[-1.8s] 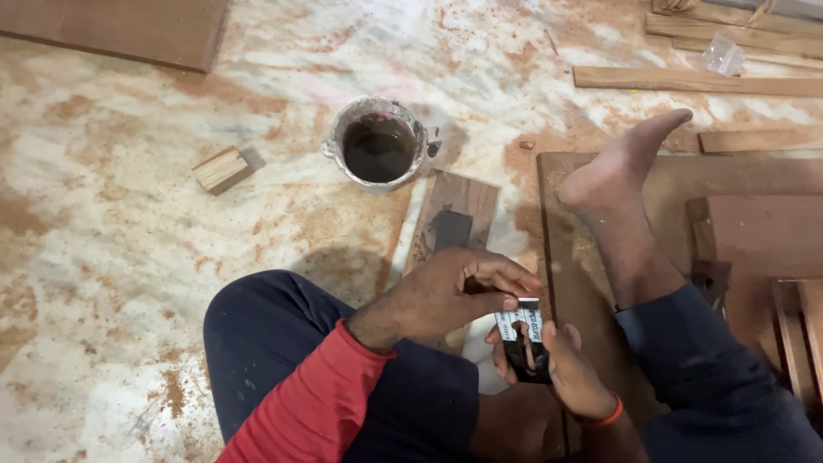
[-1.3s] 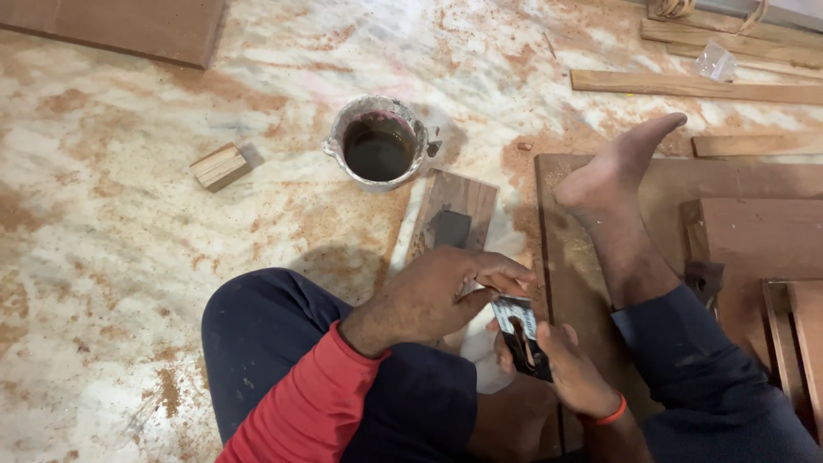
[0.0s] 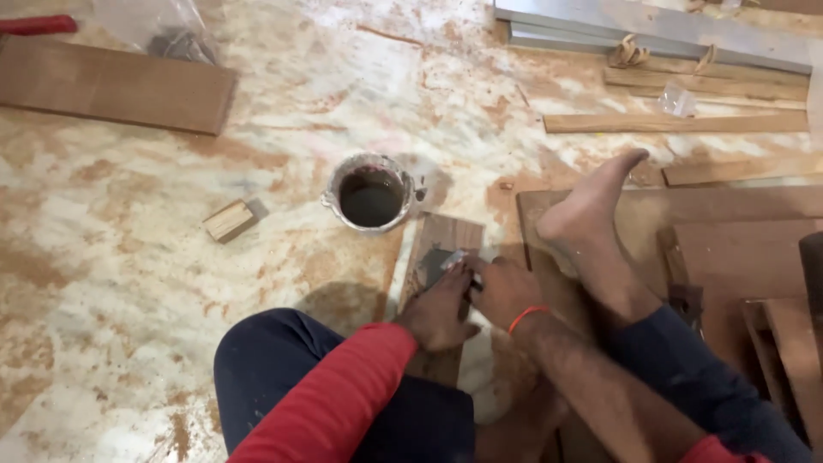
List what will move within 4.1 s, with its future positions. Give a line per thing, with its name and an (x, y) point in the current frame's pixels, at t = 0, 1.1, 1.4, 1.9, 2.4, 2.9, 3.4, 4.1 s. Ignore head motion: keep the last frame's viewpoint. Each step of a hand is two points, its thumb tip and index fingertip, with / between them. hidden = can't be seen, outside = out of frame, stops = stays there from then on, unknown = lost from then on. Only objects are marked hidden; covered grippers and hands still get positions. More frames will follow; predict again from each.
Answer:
black and silver hand-plane blade: (471, 279) (471, 307) (458, 353) (461, 303) (458, 278) (454, 311) (447, 354) (469, 301)
left hand: (478, 332)/(465, 269) (494, 363)/(469, 287) (494, 418)/(464, 319) (486, 362)/(447, 284) (481, 336)/(444, 263) (472, 346)/(448, 271) (465, 391)/(442, 316) (484, 358)/(463, 283)
right hand: (471, 291)/(469, 267) (473, 305)/(463, 284) (463, 350)/(454, 316) (453, 307)/(448, 285) (466, 275)/(452, 259) (465, 286)/(455, 273) (455, 338)/(442, 311) (469, 302)/(458, 275)

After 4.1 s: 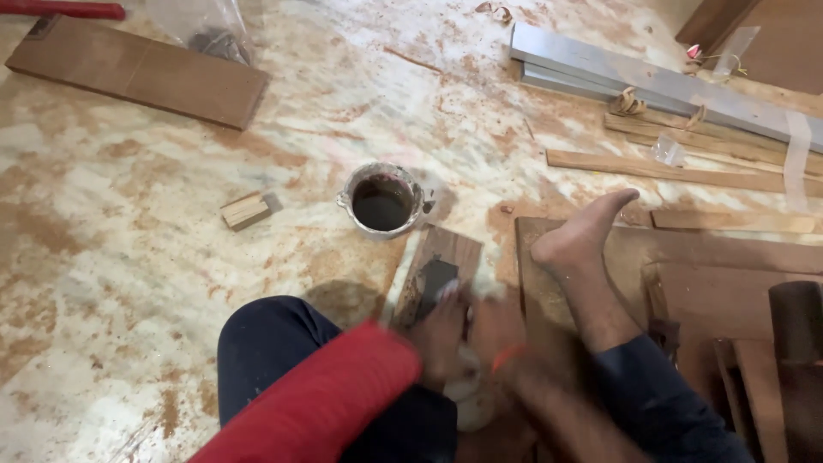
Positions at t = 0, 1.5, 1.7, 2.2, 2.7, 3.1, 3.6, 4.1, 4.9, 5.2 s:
black and silver hand-plane blade: (465, 316) (471, 310) (458, 360) (446, 371) (451, 317) (451, 321) (461, 289) (464, 302) (469, 301) (476, 304)
left hand: (474, 374)/(460, 300) (486, 370)/(471, 299) (475, 424)/(454, 340) (478, 416)/(445, 338) (470, 367)/(452, 295) (470, 375)/(443, 295) (478, 336)/(457, 268) (479, 353)/(458, 286) (483, 352)/(465, 290) (487, 342)/(469, 286)
right hand: (466, 316)/(458, 290) (472, 329)/(475, 315) (467, 362)/(458, 336) (454, 356)/(442, 321) (456, 307)/(449, 288) (454, 316)/(444, 295) (462, 284)/(455, 269) (470, 303)/(460, 285) (473, 305)/(461, 277) (483, 309)/(467, 278)

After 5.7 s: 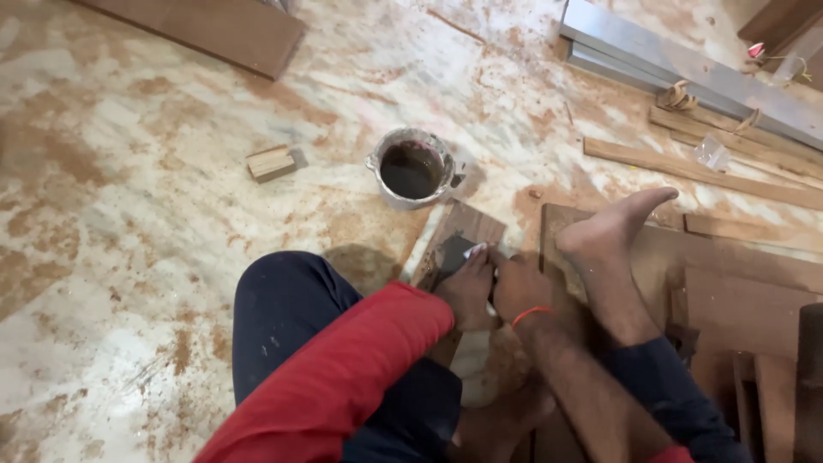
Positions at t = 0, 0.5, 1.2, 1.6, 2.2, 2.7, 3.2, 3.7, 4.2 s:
black and silver hand-plane blade: (491, 278) (474, 303) (477, 275) (473, 278) (471, 329) (478, 310) (490, 271) (481, 281) (467, 317)
left hand: (499, 323)/(488, 259) (486, 351)/(474, 287) (490, 318)/(480, 259) (480, 332)/(468, 264) (489, 391)/(471, 303) (495, 323)/(495, 260) (499, 308)/(504, 256) (496, 339)/(500, 283) (477, 356)/(470, 306)
right hand: (496, 274)/(488, 253) (481, 303)/(482, 293) (480, 267)/(473, 251) (479, 273)/(472, 261) (482, 334)/(475, 310) (494, 276)/(490, 255) (507, 279)/(504, 262) (490, 284)/(485, 265) (483, 290)/(477, 274)

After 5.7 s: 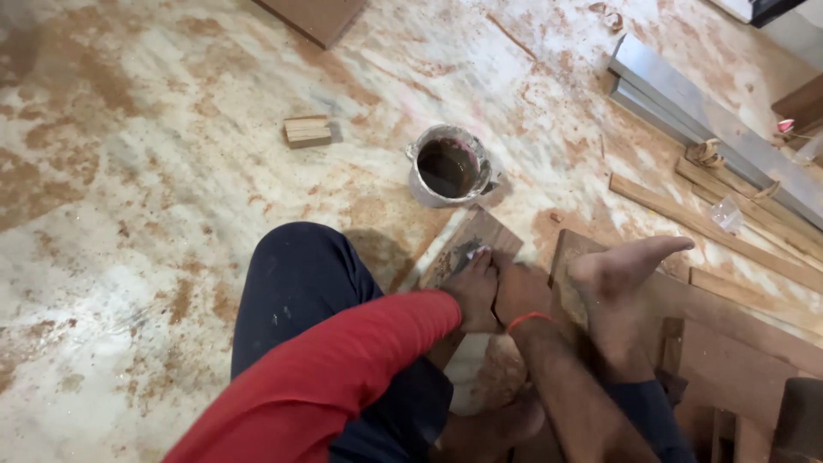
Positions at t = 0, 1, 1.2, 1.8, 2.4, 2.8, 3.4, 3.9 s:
black and silver hand-plane blade: (495, 282) (472, 337) (505, 289) (510, 296) (497, 338) (481, 329) (483, 332) (495, 326)
left hand: (503, 335)/(493, 273) (489, 377)/(485, 308) (501, 349)/(505, 289) (500, 323)/(510, 273) (464, 167)/(457, 165) (478, 252)/(487, 248) (484, 288)/(484, 274) (487, 288)/(494, 278)
right hand: (496, 286)/(491, 266) (489, 330)/(488, 317) (505, 310)/(504, 296) (506, 297)/(511, 278) (476, 354)/(518, 316) (465, 345)/(505, 301) (467, 351)/(500, 305) (474, 341)/(515, 302)

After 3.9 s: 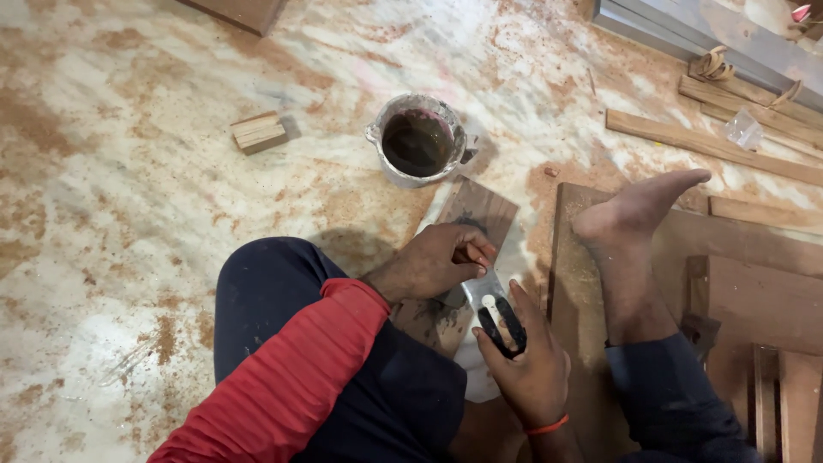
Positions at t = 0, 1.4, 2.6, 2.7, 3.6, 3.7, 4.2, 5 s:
black and silver hand-plane blade: (496, 313) (500, 325) (506, 320) (505, 321) (472, 329) (482, 306) (487, 261) (499, 278)
left hand: (481, 273)/(488, 259) (493, 283)/(515, 254) (490, 275)/(517, 253) (489, 271)/(515, 244) (483, 348)/(476, 292) (485, 336)/(477, 285) (498, 328)/(478, 259) (509, 345)/(489, 261)
right hand: (476, 333)/(514, 282) (526, 315)/(491, 309) (530, 310)/(493, 301) (525, 309)/(492, 301) (496, 302)/(491, 279) (495, 297)/(484, 266) (493, 273)/(479, 244) (495, 289)/(484, 255)

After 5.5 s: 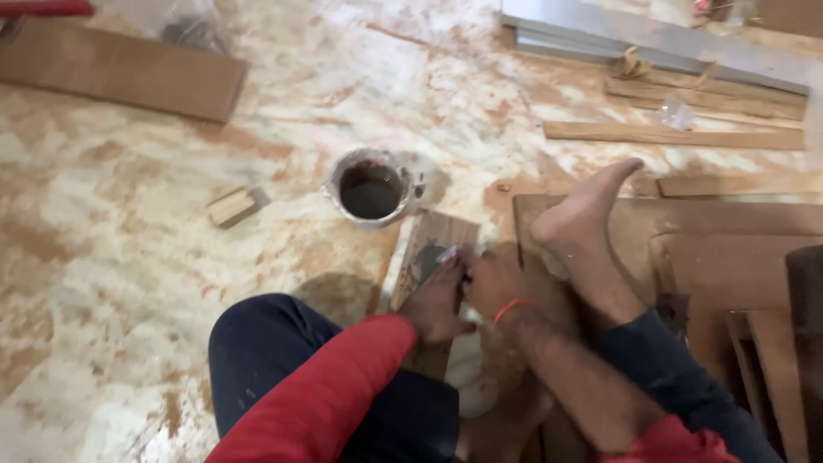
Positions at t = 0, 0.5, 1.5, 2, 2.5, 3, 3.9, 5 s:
black and silver hand-plane blade: (464, 277) (456, 312) (459, 327) (459, 274) (453, 304) (448, 342) (453, 360) (463, 293)
left hand: (473, 339)/(456, 269) (462, 346)/(457, 283) (477, 313)/(480, 257) (465, 315)/(470, 267) (462, 336)/(466, 287) (457, 373)/(459, 313) (468, 401)/(456, 314) (483, 354)/(475, 278)
right hand: (464, 286)/(459, 262) (457, 309)/(455, 282) (490, 233)/(488, 212) (465, 278)/(463, 253) (459, 305)/(455, 282) (454, 333)/(448, 307) (451, 349)/(448, 313) (465, 303)/(465, 276)

